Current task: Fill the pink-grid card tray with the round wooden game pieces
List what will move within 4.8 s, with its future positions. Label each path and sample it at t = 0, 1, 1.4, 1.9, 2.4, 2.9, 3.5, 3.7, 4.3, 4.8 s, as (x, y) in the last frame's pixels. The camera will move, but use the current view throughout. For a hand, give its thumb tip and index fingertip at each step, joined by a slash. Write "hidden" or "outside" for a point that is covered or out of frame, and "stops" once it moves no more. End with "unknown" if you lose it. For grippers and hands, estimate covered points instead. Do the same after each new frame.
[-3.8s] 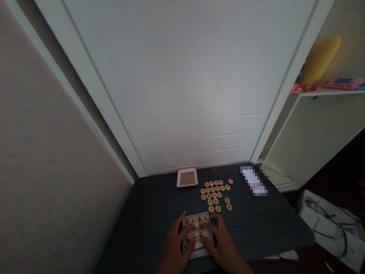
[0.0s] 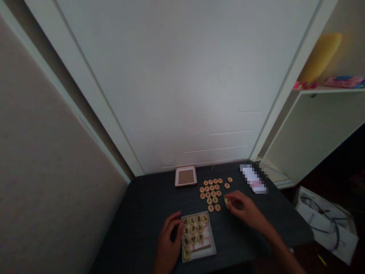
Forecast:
round wooden game piece: (226, 201) (217, 221) (217, 220) (214, 219) (208, 221) (206, 226) stops
left hand: (182, 225)/(184, 224) (207, 224)/(211, 215) (205, 221)/(207, 211) (213, 229)/(214, 214) (209, 227)/(210, 220) (206, 232)/(208, 230) (206, 231)/(208, 229) (206, 231)/(208, 230) (204, 234)/(207, 231) (192, 231)/(193, 224)
right hand: (229, 205)/(225, 198) (218, 220)/(214, 217) (218, 222)/(215, 217) (216, 220)/(216, 219) (215, 217)/(212, 223) (214, 225)/(211, 224) (215, 227)/(211, 229) (215, 226)/(211, 227) (214, 227)/(210, 227) (211, 242)/(205, 238)

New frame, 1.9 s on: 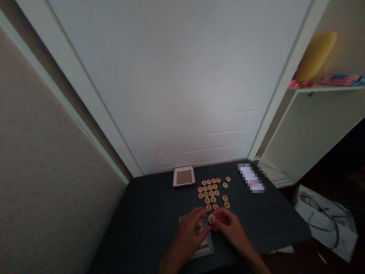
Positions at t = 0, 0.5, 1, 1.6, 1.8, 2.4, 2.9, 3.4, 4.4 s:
round wooden game piece: (212, 219) (205, 221) (203, 226) stops
left hand: (210, 229)/(211, 213) (206, 227)/(207, 220) (203, 232)/(205, 230) (204, 231)/(206, 229) (203, 232)/(205, 230) (202, 234)/(204, 231) (189, 231)/(190, 224) (186, 228)/(188, 222) (182, 224)/(183, 220)
right hand: (212, 220)/(213, 219) (211, 217)/(209, 223) (211, 225)/(209, 224) (212, 227)/(208, 229) (212, 226)/(208, 227) (211, 227)/(207, 227) (208, 242)/(202, 238) (206, 246)/(200, 237) (225, 186)/(222, 185)

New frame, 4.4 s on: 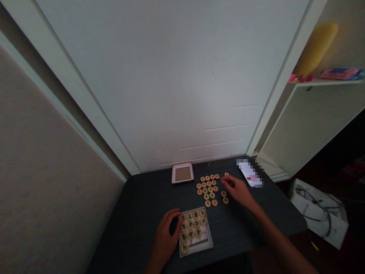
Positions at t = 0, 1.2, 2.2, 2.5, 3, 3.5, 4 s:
round wooden game piece: (225, 200) (224, 204) (205, 219) (212, 217) (216, 210) (216, 212) (203, 217)
left hand: (181, 220)/(182, 215) (177, 219)/(178, 217) (199, 226)/(202, 221) (180, 231)/(183, 220) (178, 227)/(182, 216) (177, 226)/(181, 216) (187, 227)/(187, 218)
right hand: (224, 181)/(221, 181) (224, 209)/(224, 207) (208, 224)/(206, 220) (212, 217)/(212, 217) (217, 212)/(215, 211) (214, 215)/(216, 214) (203, 218)/(203, 220)

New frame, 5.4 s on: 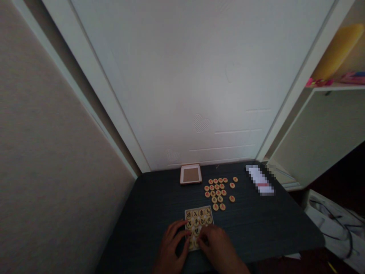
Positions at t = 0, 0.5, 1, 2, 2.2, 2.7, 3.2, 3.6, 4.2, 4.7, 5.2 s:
round wooden game piece: (220, 199) (220, 199) (220, 199) (231, 211) (232, 211) (217, 220) (209, 229) (208, 227) (206, 235) (203, 242) (206, 240)
left hand: (189, 240)/(192, 234) (194, 235)/(197, 227) (192, 233)/(197, 218) (187, 223)/(192, 219) (187, 223)/(191, 220) (193, 226)/(194, 223) (199, 228)/(201, 228) (204, 233)/(206, 228) (192, 236)/(204, 225) (192, 237)/(204, 226) (198, 223)/(203, 213)
right hand: (202, 240)/(200, 241) (224, 222)/(221, 221) (216, 226)/(215, 228) (234, 215)/(232, 214) (233, 215)/(231, 213) (220, 226)/(215, 218) (210, 231)/(207, 230) (210, 229)/(207, 226) (211, 236)/(208, 232) (211, 240)/(207, 241) (230, 217)/(225, 213)

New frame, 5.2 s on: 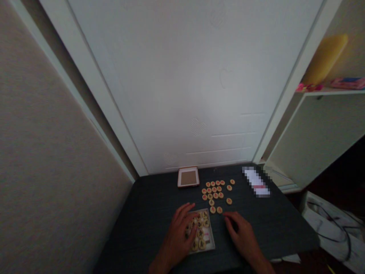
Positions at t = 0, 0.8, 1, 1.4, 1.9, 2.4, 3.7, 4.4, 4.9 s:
round wooden game piece: (212, 202) (220, 202) (223, 206) (231, 212) (211, 224) (207, 228) (206, 230) stops
left hand: (195, 227)/(200, 217) (187, 221)/(190, 213) (186, 222)/(189, 215) (191, 224)/(195, 218) (208, 221)/(208, 219) (207, 225)/(208, 226) (205, 234)/(208, 232) (182, 224)/(183, 217) (181, 224)/(183, 216)
right hand: (226, 220)/(221, 216) (228, 206)/(218, 205) (229, 210)/(221, 208) (232, 217)/(230, 213) (213, 231)/(209, 222) (210, 235)/(207, 226) (214, 230)/(211, 230) (218, 220)/(214, 216) (212, 198)/(208, 199)

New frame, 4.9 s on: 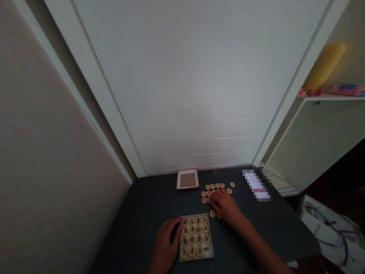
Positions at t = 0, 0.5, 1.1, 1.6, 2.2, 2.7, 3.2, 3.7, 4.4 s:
round wooden game piece: (210, 199) (209, 201) (215, 205) (214, 233) (210, 237) (212, 239) (208, 241) (209, 241) (209, 245)
right hand: (212, 202)/(209, 202) (209, 203)/(209, 205) (217, 208)/(214, 202) (214, 236)/(211, 230) (208, 234)/(209, 229) (210, 239)/(210, 239) (208, 242)/(207, 244) (206, 242)/(207, 244) (208, 244)/(208, 248)

